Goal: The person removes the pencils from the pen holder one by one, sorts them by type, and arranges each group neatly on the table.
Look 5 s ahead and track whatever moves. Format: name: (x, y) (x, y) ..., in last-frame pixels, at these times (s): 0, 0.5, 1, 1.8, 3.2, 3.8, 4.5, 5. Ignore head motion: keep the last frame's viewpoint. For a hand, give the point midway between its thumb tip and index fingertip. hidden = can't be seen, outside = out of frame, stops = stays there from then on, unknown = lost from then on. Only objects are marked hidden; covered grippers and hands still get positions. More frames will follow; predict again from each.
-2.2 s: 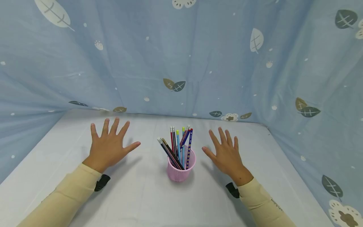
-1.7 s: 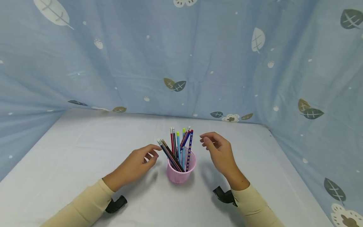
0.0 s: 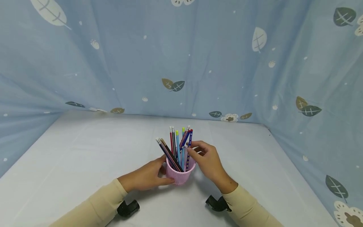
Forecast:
dark blue pencil with notches: (189, 151) (188, 152) (188, 152) (194, 149) (209, 141) (204, 148) (199, 155) (199, 160)
right hand: (186, 148) (185, 149) (185, 149) (192, 143) (209, 130) (203, 136) (197, 144) (196, 148)

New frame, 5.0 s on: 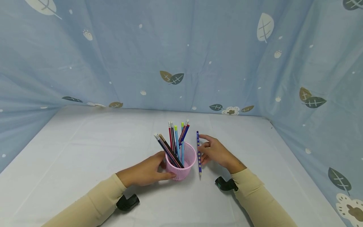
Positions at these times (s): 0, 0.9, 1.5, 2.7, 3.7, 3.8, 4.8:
right hand: (196, 143) (195, 147) (195, 149) (194, 140) (182, 142) (181, 143) (184, 144)

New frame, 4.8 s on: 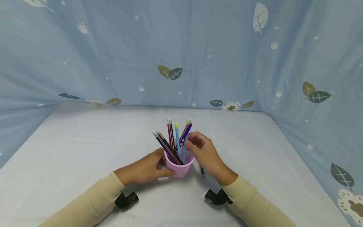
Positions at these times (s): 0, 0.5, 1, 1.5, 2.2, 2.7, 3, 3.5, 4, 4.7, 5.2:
light blue pencil with yellow-green eraser: (185, 143) (187, 142) (190, 141) (194, 136) (200, 132) (205, 130) (206, 131) (207, 131) (205, 133) (204, 136) (203, 139)
right hand: (183, 141) (185, 140) (189, 138) (194, 134) (200, 126) (206, 121) (207, 121) (207, 121) (205, 121) (203, 125) (202, 126)

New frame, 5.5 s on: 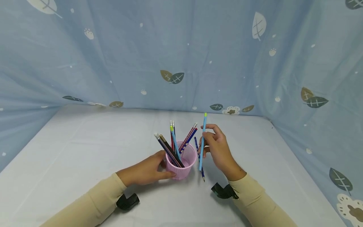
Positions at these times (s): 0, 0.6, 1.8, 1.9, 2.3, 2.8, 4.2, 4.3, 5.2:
light blue pencil with yellow-green eraser: (203, 142) (201, 145) (200, 147) (200, 147) (201, 149) (200, 152) (201, 155) stops
right hand: (201, 130) (197, 134) (197, 136) (197, 136) (198, 136) (197, 140) (196, 145) stops

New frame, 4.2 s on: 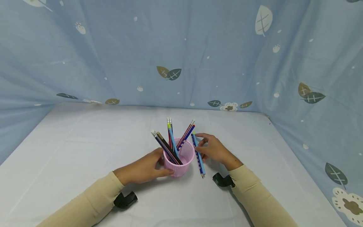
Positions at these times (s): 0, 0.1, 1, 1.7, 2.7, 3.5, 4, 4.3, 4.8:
right hand: (194, 142) (193, 143) (193, 145) (193, 144) (190, 138) (185, 142) (183, 143) (184, 144) (187, 141)

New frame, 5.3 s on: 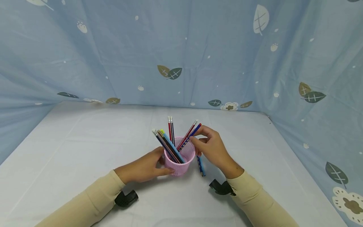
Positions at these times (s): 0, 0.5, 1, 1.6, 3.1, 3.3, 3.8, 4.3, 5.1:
dark blue pencil with notches: (187, 141) (190, 137) (198, 131) (207, 131) (203, 142) (202, 143) (200, 145) (200, 147) (199, 149)
right hand: (189, 138) (193, 134) (202, 127) (211, 121) (201, 128) (200, 130) (199, 132) (197, 133) (195, 137)

